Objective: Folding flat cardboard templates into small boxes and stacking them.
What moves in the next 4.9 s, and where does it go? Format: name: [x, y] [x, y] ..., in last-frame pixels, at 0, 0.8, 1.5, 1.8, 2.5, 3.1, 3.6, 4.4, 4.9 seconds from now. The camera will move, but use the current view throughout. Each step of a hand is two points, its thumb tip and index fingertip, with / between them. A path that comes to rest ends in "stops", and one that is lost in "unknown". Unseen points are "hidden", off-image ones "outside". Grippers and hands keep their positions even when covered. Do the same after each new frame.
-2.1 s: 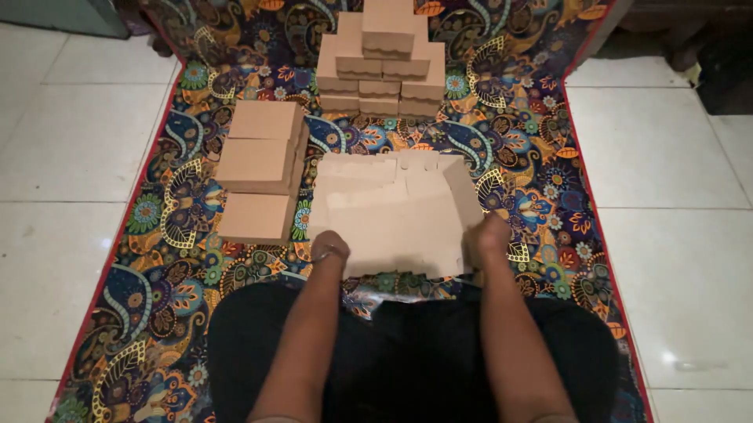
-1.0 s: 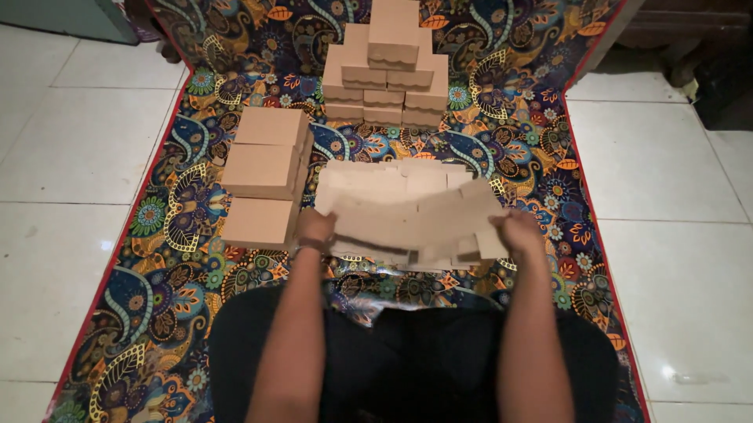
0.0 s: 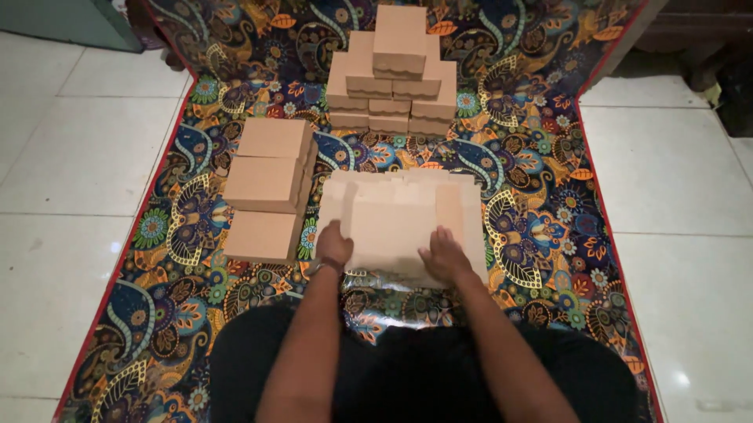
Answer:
left hand: [347, 241]/[339, 224] [383, 237]/[361, 219] [365, 232]/[353, 222] [376, 229]/[365, 215] [378, 232]/[372, 222] [379, 240]/[367, 227] [360, 228]/[352, 210] [414, 235]/[413, 214] [421, 238]/[407, 218]
right hand: [419, 248]/[433, 231] [431, 253]/[432, 230] [449, 252]/[459, 242] [416, 240]/[422, 201] [383, 257]/[388, 227] [388, 261]/[414, 224] [453, 241]/[465, 208] [430, 250]/[436, 224] [430, 246]/[434, 221]

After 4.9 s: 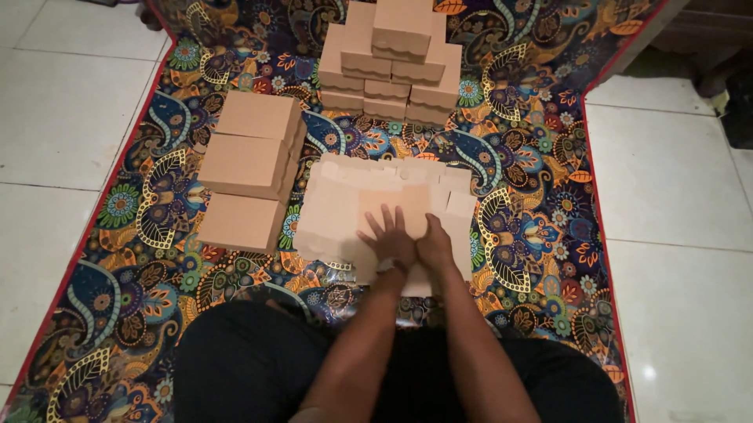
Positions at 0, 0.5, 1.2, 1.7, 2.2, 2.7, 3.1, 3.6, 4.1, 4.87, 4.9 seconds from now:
brown cardboard box template: [394, 237] [401, 235] [391, 243] [400, 248] [409, 241] [446, 179] [422, 218] [400, 212] [385, 205] [397, 210] [400, 209]
left hand: [412, 230]/[399, 208] [391, 214]/[393, 191] [370, 281]/[371, 231] [391, 289]/[404, 241] [386, 272]/[398, 252] [389, 176]/[382, 169] [383, 243]/[378, 229] [362, 228]/[350, 218] [401, 238]/[397, 221] [367, 220]/[356, 212] [366, 218]/[357, 212]
right hand: [421, 241]/[427, 214] [432, 245]/[434, 213] [438, 257]/[437, 246] [455, 255]/[457, 250] [476, 297]/[467, 262] [521, 226]/[521, 216] [383, 289]/[391, 255] [445, 238]/[449, 225] [396, 258]/[394, 235] [430, 227]/[433, 221] [430, 227]/[434, 223]

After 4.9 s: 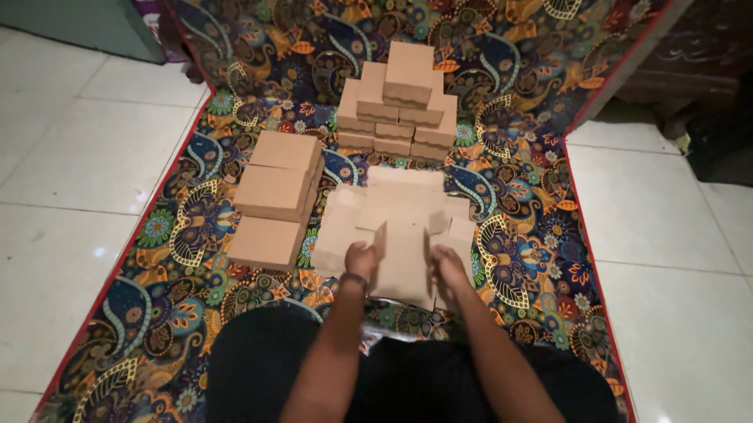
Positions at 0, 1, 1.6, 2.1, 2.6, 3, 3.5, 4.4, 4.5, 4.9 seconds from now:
brown cardboard box template: [404, 235] [403, 260] [397, 267] [406, 273] [415, 262] [413, 265] [413, 269] [412, 265] [409, 267] [411, 231]
left hand: [372, 244]/[363, 239] [387, 259]/[381, 253] [381, 267]/[375, 255] [388, 274]/[385, 274] [390, 244]/[382, 226] [397, 245]/[400, 228] [401, 235]/[398, 233] [408, 224]/[393, 204] [400, 226]/[391, 205] [408, 213]/[402, 180]
right hand: [432, 249]/[435, 246] [401, 248]/[398, 248] unknown

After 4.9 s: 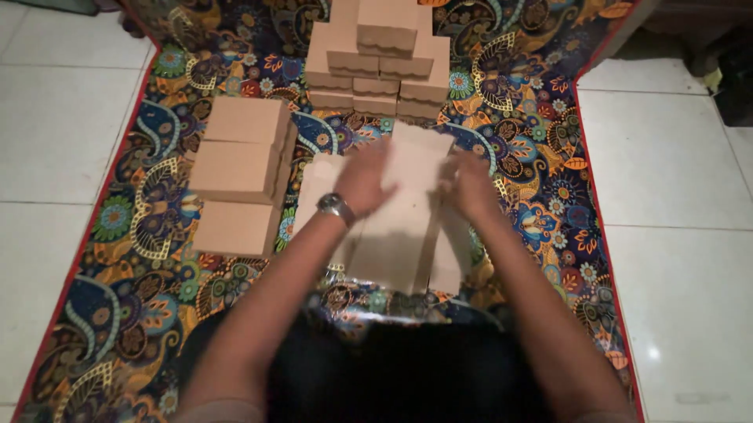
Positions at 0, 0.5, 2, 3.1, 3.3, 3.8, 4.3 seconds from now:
brown cardboard box template: [401, 209] [404, 216] [410, 223] [414, 216] stops
left hand: [397, 189]/[388, 151] [357, 273]/[365, 244] [359, 237]/[354, 235] [384, 251]/[381, 248] stops
right hand: [440, 186]/[456, 154] [412, 294]/[412, 276] [380, 290]/[376, 272] [398, 260]/[397, 257] stops

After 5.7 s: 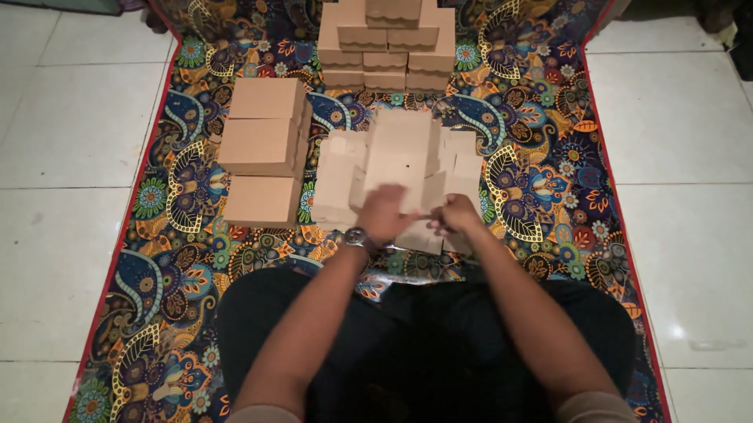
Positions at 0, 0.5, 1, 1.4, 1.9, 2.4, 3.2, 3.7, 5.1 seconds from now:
brown cardboard box template: [400, 174] [393, 170] [394, 171] [398, 172] [392, 172] [389, 176] [454, 174] [452, 177] [455, 183]
left hand: [414, 211]/[402, 190] [404, 206]/[403, 201] [405, 213]/[412, 203] [406, 212]/[413, 201] [410, 211]/[414, 201] [408, 216]/[410, 202] [435, 208]/[424, 189] [408, 195]/[407, 201] [418, 197]/[402, 188]
right hand: [439, 209]/[439, 206] [430, 206]/[439, 204] [416, 208]/[419, 210] [422, 206]/[422, 209] [417, 206]/[419, 209] [415, 225]/[420, 222] [458, 160]/[457, 162] [416, 195]/[416, 192] [412, 210]/[408, 210]

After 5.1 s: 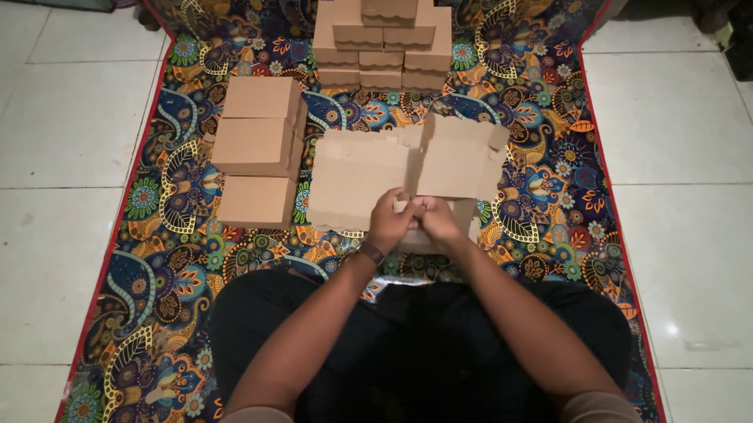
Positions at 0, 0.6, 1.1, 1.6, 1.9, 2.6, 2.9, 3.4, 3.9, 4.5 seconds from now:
brown cardboard box template: [453, 182] [449, 185] [394, 157] [370, 193] [363, 182] [382, 195] [386, 198] [385, 199] [385, 195] [389, 193]
left hand: [416, 196]/[399, 187] [409, 206]/[407, 194] [369, 188]/[365, 176] [386, 176]/[377, 177] [389, 183]/[389, 171] [413, 197]/[412, 193] [408, 198]/[410, 190] [404, 199]/[407, 190] [405, 199]/[405, 192] [414, 200]/[415, 187]
right hand: [410, 209]/[405, 209] [408, 217]/[401, 212] [429, 181]/[448, 176] [393, 210]/[397, 182] [415, 198]/[413, 180] [410, 204]/[419, 193] [425, 191]/[421, 195] [424, 190]/[419, 193] [418, 195]/[418, 191] [416, 202]/[427, 195]

